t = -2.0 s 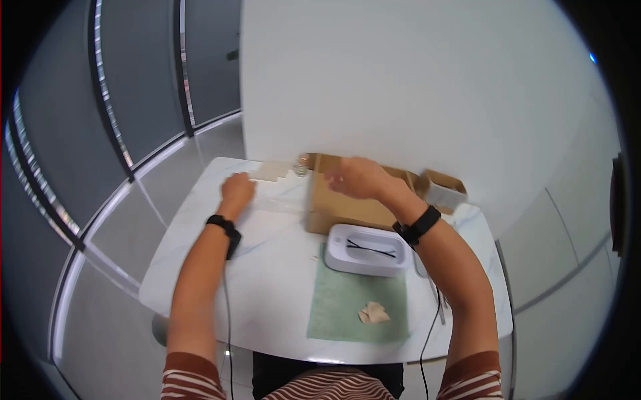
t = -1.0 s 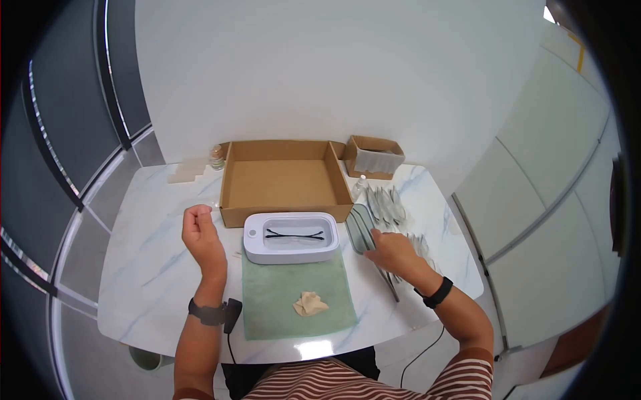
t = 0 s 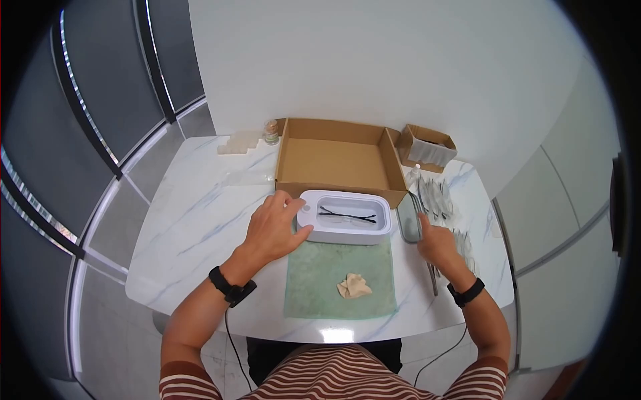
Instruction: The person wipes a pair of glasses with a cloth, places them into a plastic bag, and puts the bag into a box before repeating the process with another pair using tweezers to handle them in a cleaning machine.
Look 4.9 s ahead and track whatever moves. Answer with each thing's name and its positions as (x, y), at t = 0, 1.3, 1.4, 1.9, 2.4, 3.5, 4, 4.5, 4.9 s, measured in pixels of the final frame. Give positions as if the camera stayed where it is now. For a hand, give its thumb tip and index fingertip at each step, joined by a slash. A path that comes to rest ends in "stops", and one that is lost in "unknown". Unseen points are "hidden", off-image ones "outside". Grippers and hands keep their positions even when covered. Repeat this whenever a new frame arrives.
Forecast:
long metal tweezers: (426, 245) (419, 226) (415, 222) (391, 210) (390, 213) (405, 208) (406, 212) (406, 203) (406, 211)
left hand: (307, 228)/(302, 206) (283, 178)/(281, 201) (262, 167)/(266, 197) (263, 190)/(267, 215) (266, 189)/(269, 214) (319, 234)/(319, 195) (320, 233)/(315, 198) stops
right hand: (422, 241)/(423, 215) (419, 247)/(414, 225) (421, 243)/(417, 225) (409, 222)/(406, 206) (411, 225)/(407, 210) (408, 221)/(403, 208) (409, 224)/(401, 212) (408, 215)/(403, 204) (410, 224)/(403, 209)

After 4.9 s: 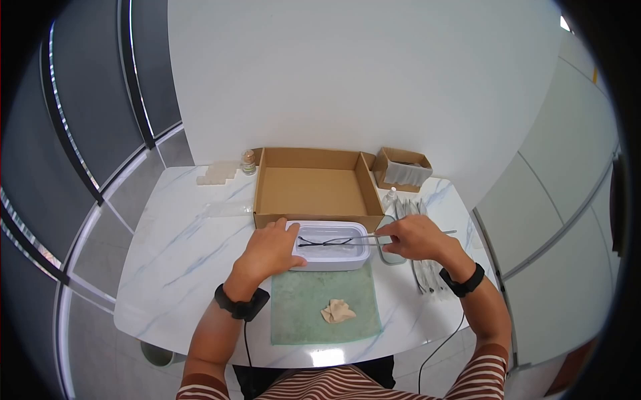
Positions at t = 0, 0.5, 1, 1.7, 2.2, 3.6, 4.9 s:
long metal tweezers: (383, 239) (384, 243) (389, 229) (383, 241) (385, 236) (384, 235) (387, 251)
right hand: (389, 248)/(381, 235) (395, 252)/(387, 239) (399, 239)/(391, 225) (388, 253)/(380, 240) (393, 249)/(386, 232) (387, 245)/(381, 235) (393, 263)/(387, 246)

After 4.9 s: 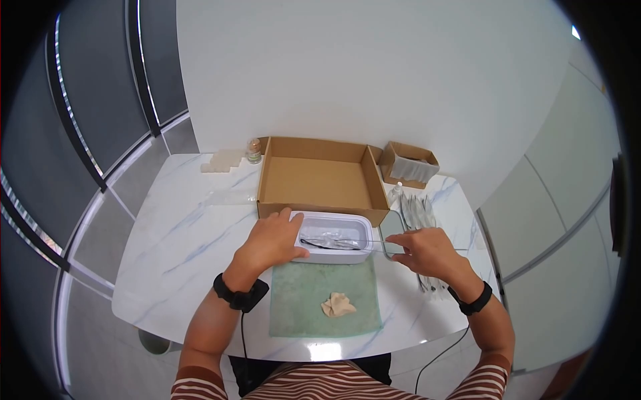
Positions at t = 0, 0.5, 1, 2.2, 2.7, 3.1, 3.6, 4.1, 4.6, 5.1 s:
black-framed glasses: (330, 244) (330, 245) (329, 243) (329, 241) (330, 240) (331, 231) (328, 238) (328, 237) (329, 233) (327, 241)
long metal tweezers: (391, 246) (391, 233) (387, 231) (391, 233) (391, 238) (390, 234) (393, 230) (392, 233) stops
right hand: (397, 258)/(391, 241) (396, 243)/(389, 228) (389, 242)/(383, 229) (395, 247)/(391, 231) (394, 249)/(386, 235) (392, 246)/(386, 230) (397, 243)/(392, 227) (393, 245)/(386, 229) (390, 244)/(384, 230) (393, 250)/(388, 233)

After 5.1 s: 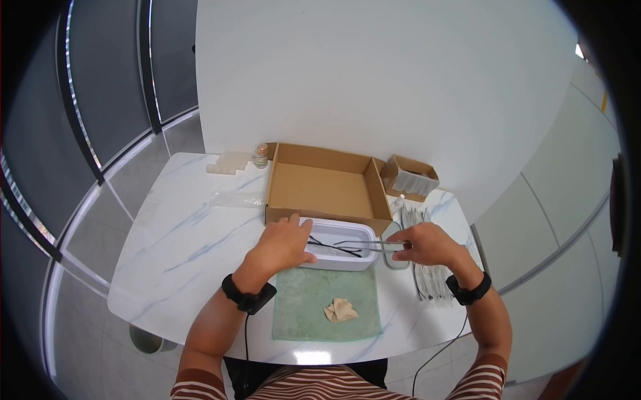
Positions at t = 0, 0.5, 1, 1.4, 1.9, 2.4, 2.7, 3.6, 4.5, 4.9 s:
black-framed glasses: (334, 247) (333, 251) (332, 246) (333, 244) (332, 243) (332, 241) (332, 240) (330, 243) (376, 183) (365, 197)
long metal tweezers: (395, 246) (394, 246) (390, 246) (401, 239) (399, 233) (390, 231) (387, 231) (384, 243) (388, 220) (383, 233)
right hand: (397, 258)/(392, 242) (397, 259)/(391, 244) (388, 258)/(384, 243) (405, 252)/(400, 235) (403, 244)/(395, 229) (392, 241)/(385, 226) (389, 241)/(382, 227) (386, 249)/(385, 241) (389, 239)/(385, 227) (386, 251)/(382, 237)

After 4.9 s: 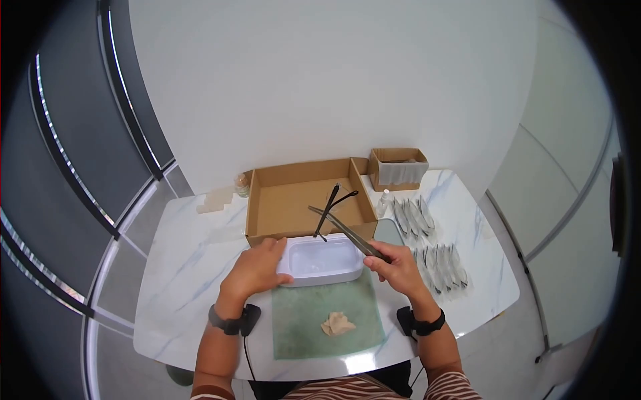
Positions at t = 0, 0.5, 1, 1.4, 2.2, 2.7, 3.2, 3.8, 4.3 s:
black-framed glasses: (330, 209) (331, 210) (331, 211) (323, 212) (304, 295) (298, 308) (298, 308) (298, 308) (310, 306)
long metal tweezers: (359, 241) (357, 239) (356, 240) (353, 242) (361, 299) (359, 301) (408, 275) (392, 269) (392, 279)
left hand: (289, 280)/(284, 244) (289, 281)/(283, 243) (289, 281)/(283, 245) (291, 256)/(283, 233) (248, 264)/(246, 270) (253, 259)/(250, 264) (254, 225)/(254, 230) (262, 228)/(260, 233) (294, 315)/(289, 314)
right hand: (364, 260)/(361, 244) (364, 260)/(361, 244) (363, 261)/(361, 245) (361, 260)/(358, 248) (370, 298)/(366, 285) (374, 304)/(369, 287) (405, 271)/(416, 269) (389, 268)/(400, 262) (335, 332)/(334, 324)

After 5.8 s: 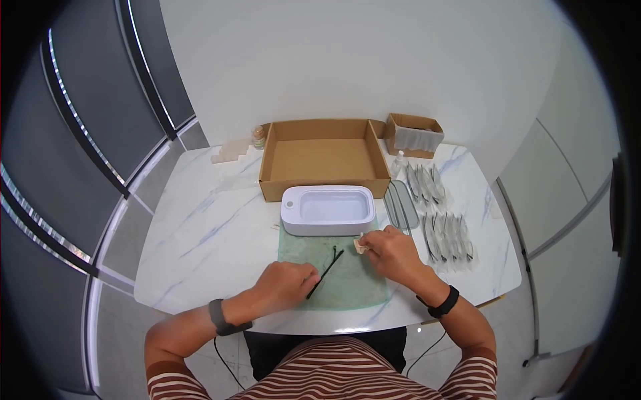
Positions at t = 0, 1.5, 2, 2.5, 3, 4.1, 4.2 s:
black-framed glasses: (324, 273) (326, 257) (325, 268) (330, 270) (331, 269) (357, 217) (354, 213)
small beige wiping cloth: (361, 245) (368, 271) (370, 273) (371, 275) hidden (376, 269) (374, 269)
left hand: (314, 278)/(313, 274) (308, 265)/(303, 262) (313, 273)/(309, 271) (307, 274)/(313, 271) (305, 273)/(311, 271) (325, 238)/(331, 232) (326, 232)/(331, 226)
right hand: (370, 252)/(365, 246) (375, 271)/(371, 265) (342, 266)/(344, 262) (346, 264)/(343, 259) (349, 271)/(349, 265) (375, 252)/(375, 241) (372, 268)/(371, 255)

